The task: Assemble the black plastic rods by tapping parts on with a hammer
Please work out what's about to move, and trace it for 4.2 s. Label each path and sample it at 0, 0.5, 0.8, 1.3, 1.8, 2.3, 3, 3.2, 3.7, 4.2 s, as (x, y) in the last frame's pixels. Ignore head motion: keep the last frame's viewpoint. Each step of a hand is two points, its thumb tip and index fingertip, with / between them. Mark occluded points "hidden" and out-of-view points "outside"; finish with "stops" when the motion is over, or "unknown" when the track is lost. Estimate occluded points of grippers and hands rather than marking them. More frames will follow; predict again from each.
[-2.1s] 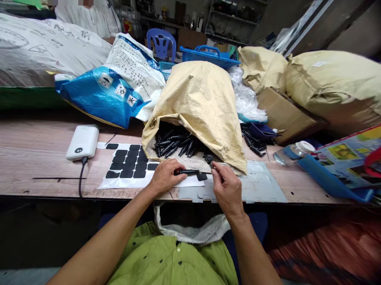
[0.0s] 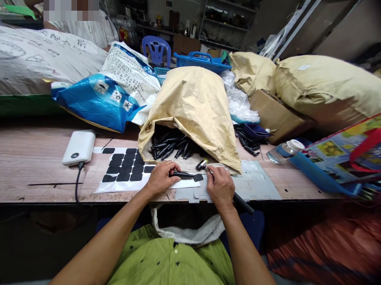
small hammer with black handle: (204, 165) (203, 165) (204, 165) (204, 166) (204, 165) (204, 165) (204, 165) (207, 163) (189, 168) (197, 166)
left hand: (178, 177)/(179, 172) (178, 177)/(180, 173) (180, 180)/(181, 177) (186, 226)/(186, 225) (183, 178)/(180, 177) (161, 148)/(159, 146) (183, 173)/(183, 169) stops
right hand: (210, 172)/(208, 167) (211, 173)/(208, 167) (210, 173)/(208, 167) (210, 173)/(208, 167) (210, 172)/(208, 166) (210, 172)/(208, 166) (211, 172)/(208, 167) (213, 170)/(210, 164) (197, 177)/(191, 168) (204, 174)/(199, 167)

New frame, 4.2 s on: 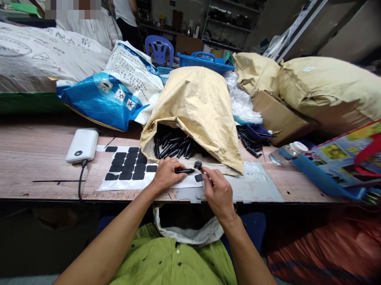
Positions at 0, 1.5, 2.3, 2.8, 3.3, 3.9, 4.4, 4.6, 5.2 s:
small hammer with black handle: (199, 166) (207, 164) (207, 163) (207, 163) (208, 162) (189, 167) (196, 167) (204, 162) (206, 163)
black plastic rod: (185, 170) (202, 200) hidden hidden hidden hidden hidden hidden hidden
black plastic rod: hidden hidden hidden (179, 164) (185, 173) stops
left hand: (185, 174)/(185, 170) (200, 197)/(195, 206) (178, 152)/(173, 149) (177, 166)/(176, 163) (185, 174)/(184, 171) stops
right hand: (206, 175)/(200, 167) (213, 171)/(211, 164) (214, 170)/(211, 164) (213, 171)/(211, 165) (215, 168)/(212, 163) (198, 176)/(191, 169) (204, 175)/(198, 168) (212, 169)/(207, 163) (212, 170)/(210, 165)

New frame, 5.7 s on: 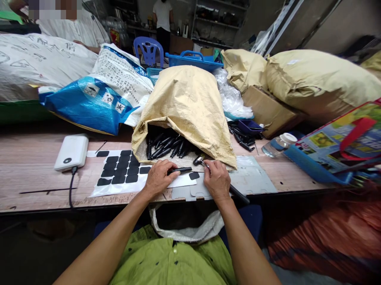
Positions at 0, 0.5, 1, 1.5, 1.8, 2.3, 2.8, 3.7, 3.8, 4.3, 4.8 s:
small hammer with black handle: (200, 160) (200, 160) (200, 160) (200, 161) (200, 161) (200, 160) (195, 160) (190, 162) (187, 166) (198, 159) (198, 160)
black plastic rod: (180, 169) (188, 182) hidden hidden hidden hidden hidden hidden hidden hidden hidden
left hand: (178, 171)/(177, 170) (185, 184)/(184, 184) (184, 229)/(184, 222) (153, 149)/(148, 152) (151, 151)/(145, 154) (183, 171)/(180, 169) (181, 173)/(180, 169) stops
right hand: (207, 167)/(205, 161) (207, 167)/(205, 161) (207, 167)/(205, 161) (207, 167)/(205, 161) (207, 167)/(205, 162) (207, 167)/(204, 162) (203, 168)/(198, 161) (198, 171)/(191, 163) (198, 172)/(191, 165) (206, 165)/(202, 159) (205, 165)/(202, 160)

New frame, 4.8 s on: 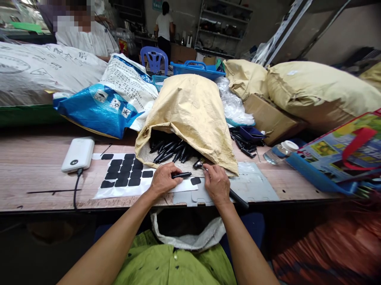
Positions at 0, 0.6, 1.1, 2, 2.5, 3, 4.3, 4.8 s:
small hammer with black handle: (200, 165) (200, 165) (200, 165) (200, 164) (201, 163) (186, 166) (199, 165) (190, 164)
black plastic rod: hidden hidden hidden (180, 161) (183, 173) stops
left hand: (181, 177)/(183, 174) (185, 177)/(185, 177) (186, 235)/(185, 229) (177, 164)/(175, 161) (183, 176)/(182, 171) (183, 177)/(181, 172) (178, 177)/(182, 172) (179, 177)/(182, 172)
right hand: (207, 171)/(204, 165) (207, 171)/(204, 165) (206, 171)/(204, 165) (207, 171)/(204, 165) (209, 169)/(205, 163) (194, 174)/(188, 167) (206, 171)/(204, 166) (197, 171)/(192, 166)

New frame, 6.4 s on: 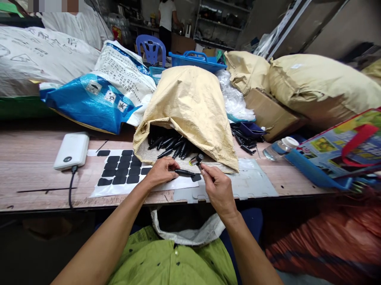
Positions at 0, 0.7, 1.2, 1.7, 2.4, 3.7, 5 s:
small hammer with black handle: (198, 161) (200, 166) (197, 158) (199, 160) (197, 160) (190, 164) (189, 161)
left hand: (176, 174)/(180, 170) (179, 173)/(180, 170) (179, 173)/(179, 170) (179, 175)/(181, 169) (181, 172)/(183, 168) (178, 172)/(181, 166) (179, 175)/(177, 162)
right hand: (205, 170)/(199, 164) (206, 175)/(202, 169) (203, 168)/(196, 161) (206, 171)/(199, 164) (201, 174)/(196, 162) (198, 172)/(192, 166) (196, 172)/(189, 163)

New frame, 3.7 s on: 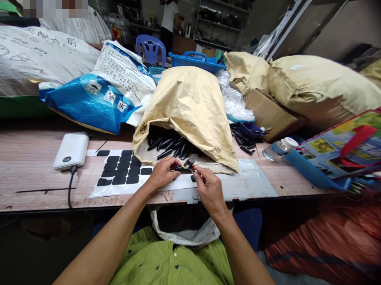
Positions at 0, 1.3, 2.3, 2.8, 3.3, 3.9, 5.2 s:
small hammer with black handle: (190, 164) (189, 162) (207, 169) (204, 172) (221, 193) (221, 193) (202, 153)
black plastic rod: (182, 170) (182, 171) (184, 162) (182, 166) (185, 181) (184, 187) (182, 167)
left hand: (178, 172)/(181, 166) (179, 175)/(177, 162) (188, 163)/(186, 165) (183, 164)/(181, 167) (184, 175)/(182, 175) (187, 185)/(186, 185) (184, 169)/(183, 165)
right hand: (198, 172)/(192, 166) (196, 172)/(189, 164) (214, 178)/(210, 171) (203, 177)/(202, 168) (184, 188)/(187, 192) (183, 193)/(188, 197) (206, 172)/(201, 165)

